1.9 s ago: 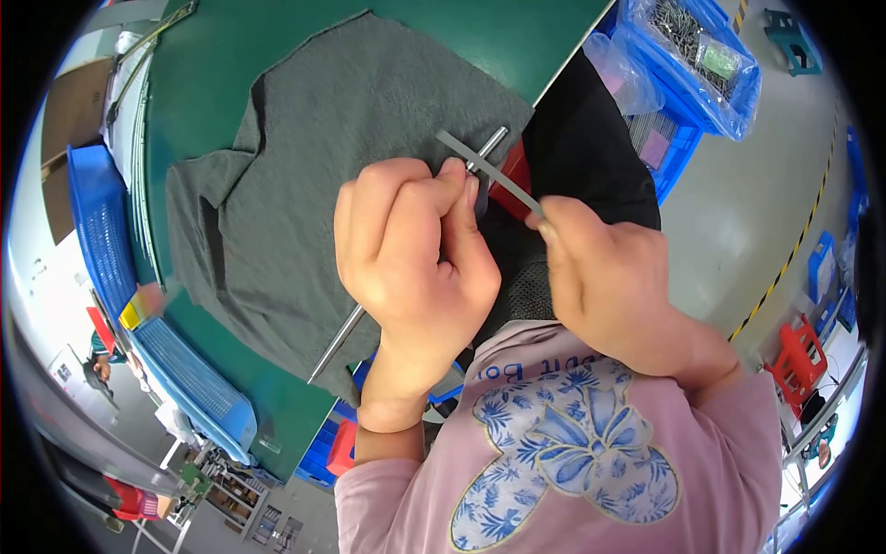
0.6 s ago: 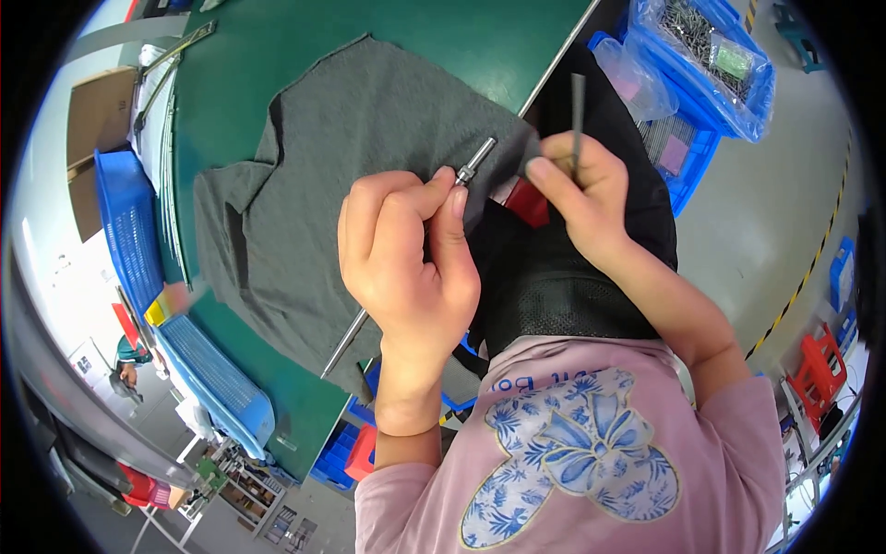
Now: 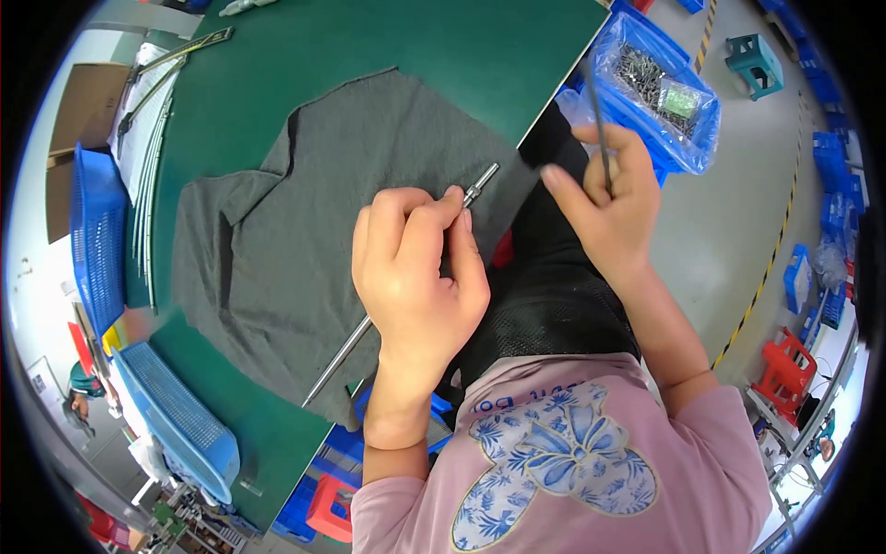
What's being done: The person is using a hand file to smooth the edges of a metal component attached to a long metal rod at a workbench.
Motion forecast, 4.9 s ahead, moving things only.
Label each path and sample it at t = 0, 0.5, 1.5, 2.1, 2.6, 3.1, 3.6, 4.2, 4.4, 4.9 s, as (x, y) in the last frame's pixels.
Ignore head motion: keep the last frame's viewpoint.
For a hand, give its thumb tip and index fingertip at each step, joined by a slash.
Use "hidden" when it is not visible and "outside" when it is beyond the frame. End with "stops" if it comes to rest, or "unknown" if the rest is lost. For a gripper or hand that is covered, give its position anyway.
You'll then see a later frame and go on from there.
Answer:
long metal rod with fitting: (468, 197) (474, 192) (476, 195) (480, 198) (471, 194) (468, 192) (468, 192) (463, 199) (461, 200) (451, 208)
flat hand file: (599, 127) (502, 189) (496, 197) (489, 192) (483, 190) (467, 180) (467, 183) (556, 153) (588, 146) (603, 159)
right hand: (555, 164)/(577, 149) (536, 233)/(524, 190) (535, 252)/(502, 205) (554, 254)/(508, 203) (558, 247)/(504, 200) (551, 243)/(497, 198) (545, 242)/(493, 199) (508, 199)/(514, 171) (497, 201)/(513, 197) (531, 179)/(546, 160)

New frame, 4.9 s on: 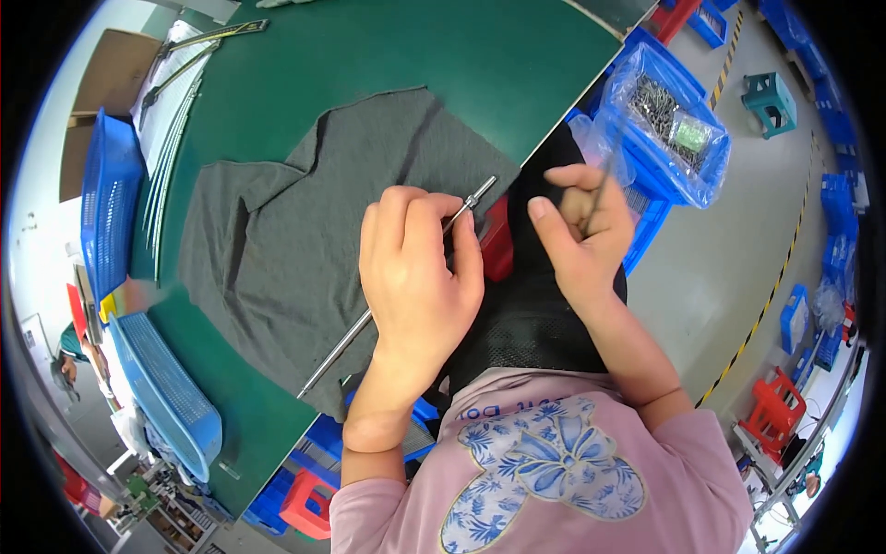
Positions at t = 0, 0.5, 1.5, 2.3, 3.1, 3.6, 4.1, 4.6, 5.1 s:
long metal rod with fitting: (454, 217) (454, 234) (322, 272) (329, 242) (445, 226) (462, 219) stops
flat hand file: (602, 184) (529, 139) (558, 225) (494, 149) (493, 187) (504, 215) (484, 214) (491, 224) (486, 221)
left hand: (456, 216)/(453, 205) (480, 263)/(479, 254) (248, 309)/(257, 256) (325, 256)/(322, 242) (435, 245)/(430, 233) (452, 231)/(447, 227) (456, 232)/(454, 228) stops
right hand: (532, 197)/(548, 181) (480, 196)/(487, 198) (543, 232)/(521, 215) (501, 187)/(480, 138) (498, 223)/(478, 181) (523, 251)/(516, 258) (505, 248)/(500, 254) (504, 256)/(498, 252) (502, 260)/(496, 254)

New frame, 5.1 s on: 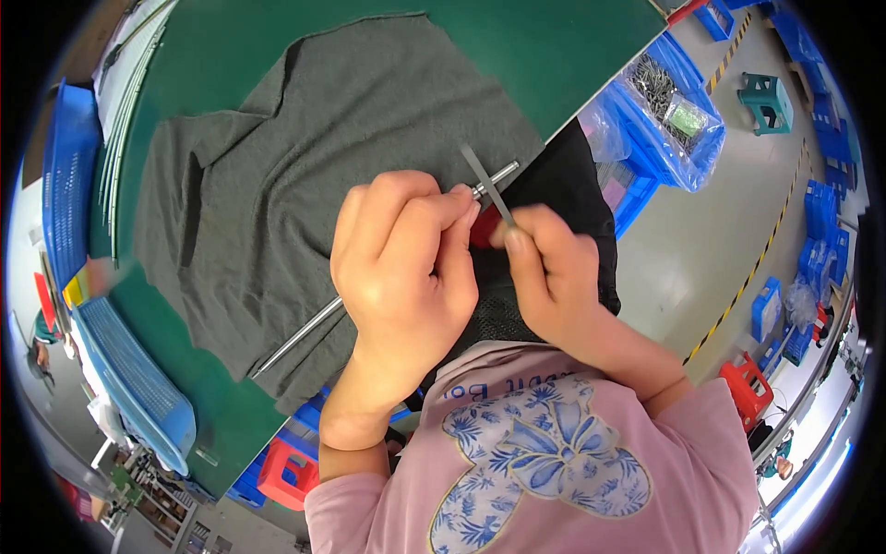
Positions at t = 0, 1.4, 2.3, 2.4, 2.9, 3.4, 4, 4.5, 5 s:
long metal rod with fitting: (476, 193) (475, 194) (466, 195) (467, 194) (439, 201) (450, 197) stops
flat hand file: (490, 190) (504, 219) (473, 186) (476, 185) (419, 183) (440, 183) (453, 193) (535, 220) (522, 213)
left hand: (459, 206)/(461, 205) (456, 207)/(456, 208) (453, 212)/(452, 213) (453, 212)/(450, 213) (430, 215)/(427, 214) (436, 210)/(435, 215) (440, 208)/(439, 212) (440, 210)/(439, 196) (444, 210)/(444, 195)
right hand: (505, 236)/(499, 228) (505, 244)/(503, 240) (494, 239)/(492, 231) (488, 233)/(489, 227) (466, 235)/(466, 224) (473, 235)/(480, 233) (490, 241)/(484, 238) (547, 267)/(539, 218) (542, 263)/(534, 201)

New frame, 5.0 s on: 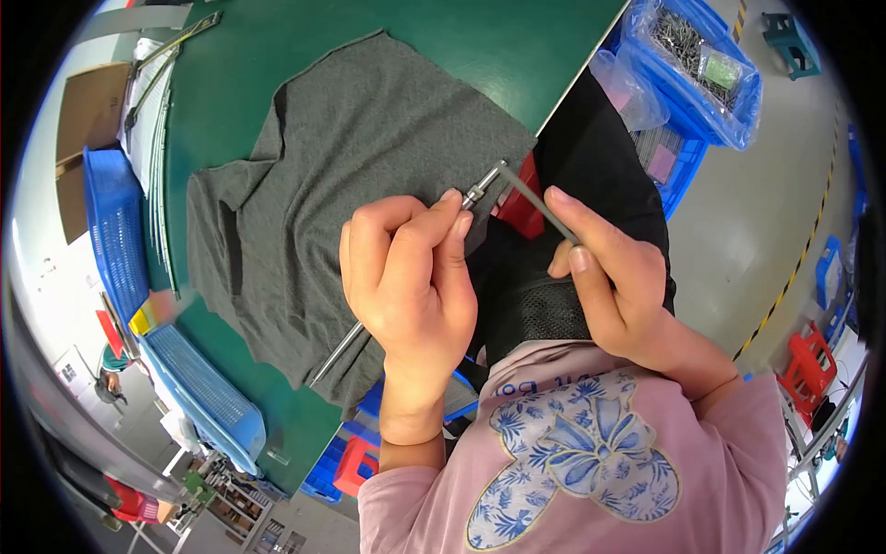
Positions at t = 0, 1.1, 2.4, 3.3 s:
flat hand file: (541, 206) (509, 198) (503, 205) (516, 219)
right hand: (573, 254)/(546, 194) (570, 255)/(516, 202) (561, 261)/(511, 215) (539, 260)/(504, 218)

